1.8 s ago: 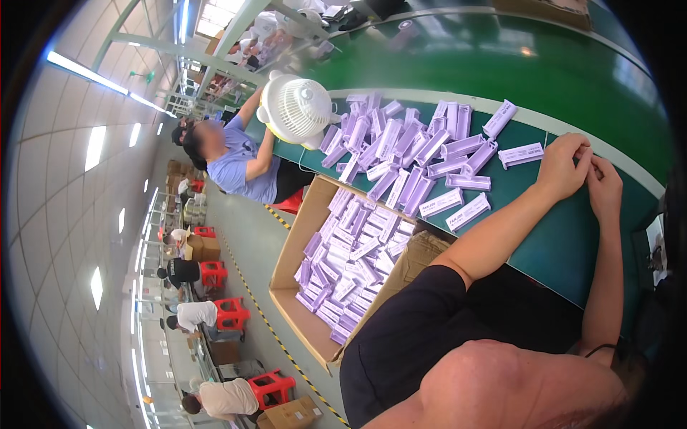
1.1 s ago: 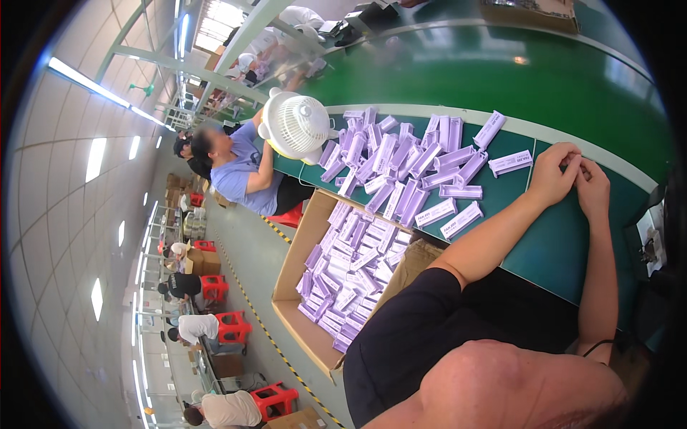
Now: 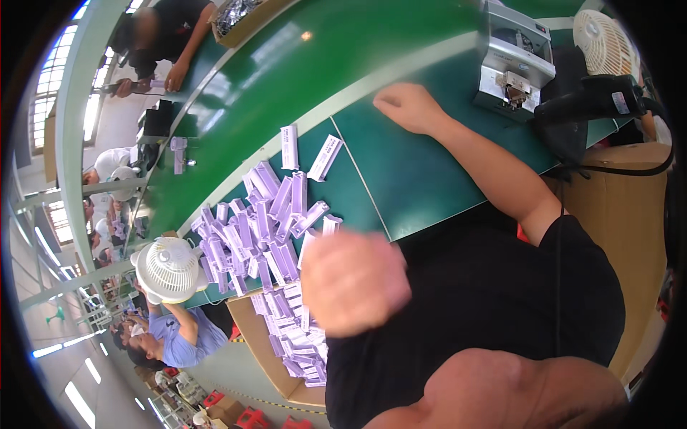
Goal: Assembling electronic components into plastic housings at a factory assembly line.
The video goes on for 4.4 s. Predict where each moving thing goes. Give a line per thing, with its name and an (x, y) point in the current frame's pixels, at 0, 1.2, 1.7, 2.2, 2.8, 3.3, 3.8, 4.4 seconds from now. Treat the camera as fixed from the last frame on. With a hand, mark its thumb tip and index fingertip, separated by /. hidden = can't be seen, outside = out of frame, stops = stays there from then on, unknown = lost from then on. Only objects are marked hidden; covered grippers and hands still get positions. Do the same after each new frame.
long purple plastic handle housing: (324, 158) (376, 108) (375, 112) (375, 109) (343, 111) (335, 112) (328, 116) (351, 137)
round purple fan head with wires: (525, 8) (525, 8) (525, 8) (525, 8) (525, 8) (525, 8) (414, 51) (472, 152)
left hand: (394, 272)/(398, 272) (376, 118)/(351, 96) (349, 110)/(353, 107) (374, 114)/(361, 99) (339, 109)/(335, 101) (330, 110)/(324, 102) (320, 116)/(298, 112) (344, 137)/(320, 126)
right hand: (380, 103)/(379, 100) (375, 107)/(372, 87) (374, 105)/(373, 84) (374, 105)/(373, 86) (383, 73)/(385, 55) (402, 10)/(405, 0) (405, 48)/(403, 38) (434, 152)/(427, 137)

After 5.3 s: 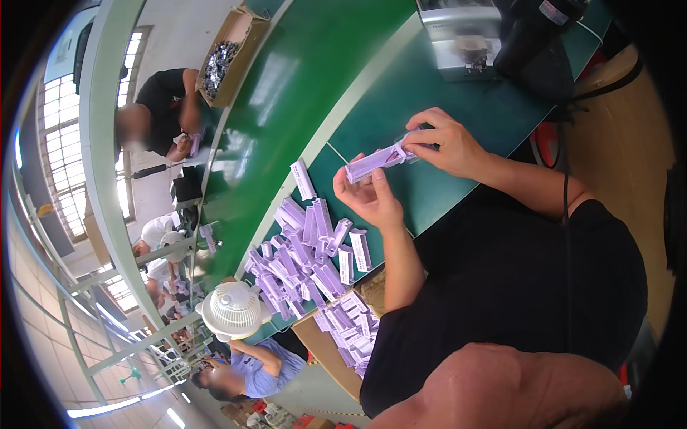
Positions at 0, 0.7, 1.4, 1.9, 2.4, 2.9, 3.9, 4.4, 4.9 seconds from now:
long purple plastic handle housing: (375, 162) (399, 141) (408, 128) (399, 115) (398, 123) (397, 121) (402, 130) (408, 136) (409, 139)
round purple fan head with wires: (413, 145) (421, 141) (420, 135) (418, 129) (416, 134) (415, 133) (417, 136) (419, 138) (419, 141)
black corded electric screwdriver: (539, 28) (539, 28) (539, 28) (543, 14) (506, 5) outside (233, 65) (275, 80) (285, 92)
left hand: (376, 169)/(341, 167) (400, 149)/(380, 130) (400, 121)/(402, 105) (391, 109)/(391, 91) (392, 112)/(394, 95) (391, 109)/(396, 93) (385, 116)/(388, 95) (382, 126)/(383, 104) (384, 127)/(384, 103)
right hand: (417, 148)/(409, 140) (425, 151)/(411, 123) (526, 57)/(552, 23) (556, 31)/outside (509, 43)/outside unknown

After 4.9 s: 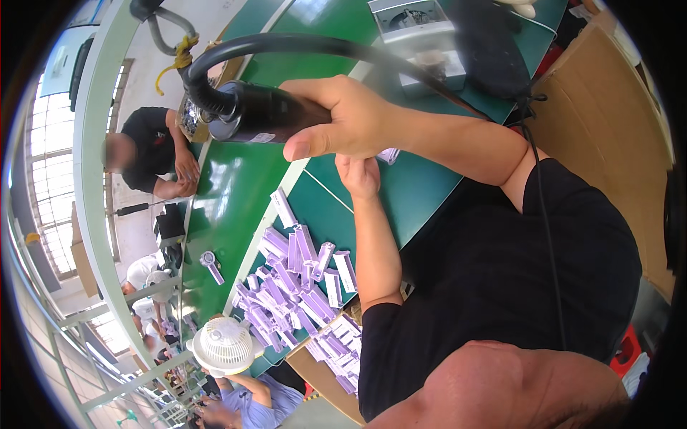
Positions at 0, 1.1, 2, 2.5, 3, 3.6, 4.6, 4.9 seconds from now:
long purple plastic handle housing: (381, 154) (313, 140) hidden hidden (181, 227) stops
long purple plastic handle housing: (283, 208) (283, 208) (282, 208) (281, 208) (313, 151) (360, 144) (345, 148) (348, 148)
round purple fan head with wires: (391, 156) (340, 161) hidden hidden (191, 236) stops
black corded electric screwdriver: (265, 114) (483, 9) (480, 39) (480, 60) stops
left hand: (357, 148)/(355, 125) (309, 109)/(306, 103) (266, 150)/(258, 138) (295, 213)/(278, 212) (337, 163)/(304, 147) (378, 157)/(352, 129) (366, 152)/(340, 135) (364, 150)/(340, 135)
right hand: (282, 163)/(274, 128) (529, 46)/outside (491, 41)/(484, 5) (409, 132)/(403, 125) (399, 153)/(396, 150) (395, 149)/(383, 130) (384, 145)/(376, 135) (385, 147)/(378, 139)

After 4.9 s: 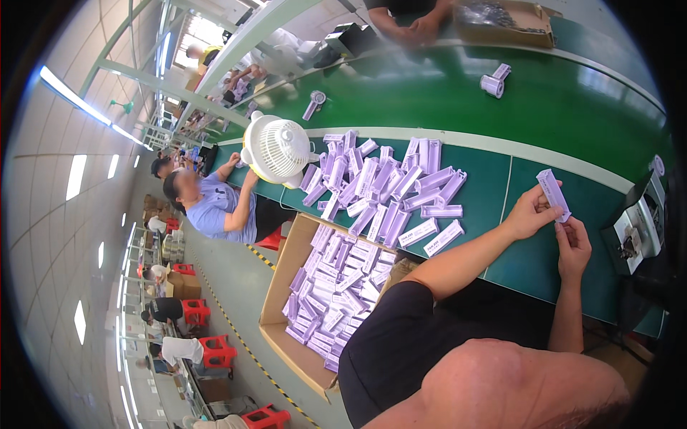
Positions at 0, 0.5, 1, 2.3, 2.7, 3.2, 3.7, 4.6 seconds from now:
long purple plastic handle housing: (554, 195) (553, 196) (554, 197) (552, 196) (551, 195) (554, 198) (553, 190) (528, 167)
left hand: (558, 210)/(559, 181) (558, 213)/(558, 177) (559, 216)/(558, 178) (556, 206)/(554, 175) (554, 202)/(549, 169) (553, 203)/(542, 164) (547, 196)/(535, 160) (520, 160)/(507, 143)
right hand: (560, 225)/(564, 216) (560, 225)/(563, 216) (560, 226)/(564, 216) (561, 225)/(563, 220) (561, 224)/(567, 215) (559, 227)/(570, 209) (557, 224)/(570, 205) (606, 129)/(618, 121)

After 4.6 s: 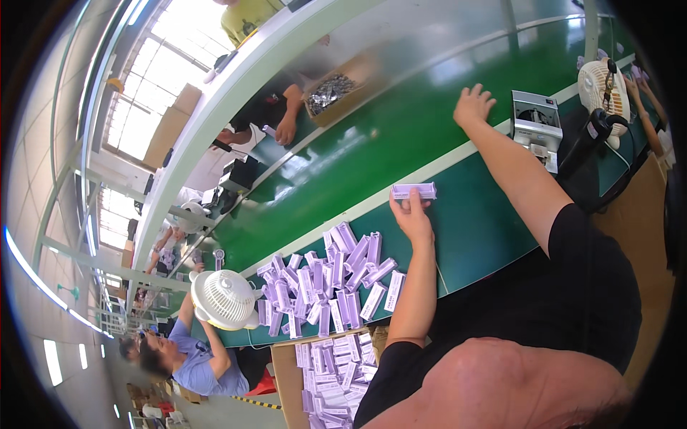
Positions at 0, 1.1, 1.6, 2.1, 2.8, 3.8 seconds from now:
long purple plastic handle housing: (413, 191) (414, 195) (425, 199) (436, 199) (461, 205) (463, 206)
round purple fan head with wires: hidden (478, 191) (487, 189) (488, 189) (506, 189) (527, 200)
left hand: (408, 192)/(393, 187) (411, 193)/(396, 188) (421, 195)/(415, 191) (432, 196)/(427, 191) (469, 211)/(441, 184) (466, 209)/(456, 185)
right hand: (459, 107)/(464, 92) (477, 224)/(476, 199) (470, 201)/(471, 196) (471, 201)/(473, 197) (479, 226)/(481, 201) (470, 233)/(474, 204)

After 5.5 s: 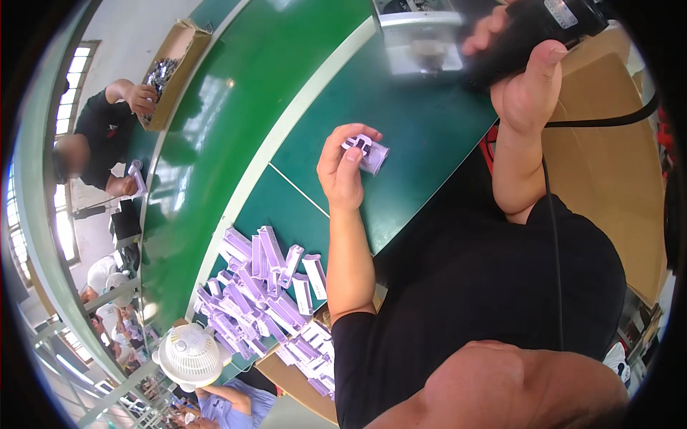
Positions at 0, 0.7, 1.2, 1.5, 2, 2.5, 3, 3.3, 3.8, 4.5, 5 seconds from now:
long purple plastic handle housing: (361, 147) (356, 146) (359, 140) (360, 141) (356, 148) (356, 151) (359, 150) (362, 151) (363, 142) (364, 143) (328, 135)
round purple fan head with wires: (375, 159) (371, 163) (373, 162) (372, 162) (372, 160) (372, 161) (374, 160) (375, 160) (370, 164) (372, 166) (357, 147)
black corded electric screwdriver: (528, 35) (459, 7) (428, 4) (337, 36) (278, 61) (282, 70) (295, 78) (290, 83) (346, 52) (427, 25) (453, 20)
left hand: (356, 150)/(362, 126) (353, 148)/(353, 124) (355, 142)/(354, 117) (355, 143)/(355, 117) (347, 151)/(354, 128) (347, 151)/(353, 130) (346, 152)/(353, 134) (347, 151)/(354, 133) (358, 138)/(364, 126) (362, 139)/(364, 118) (326, 130)/(314, 125)
right hand: (585, 74)/outside (531, 9)/outside unknown

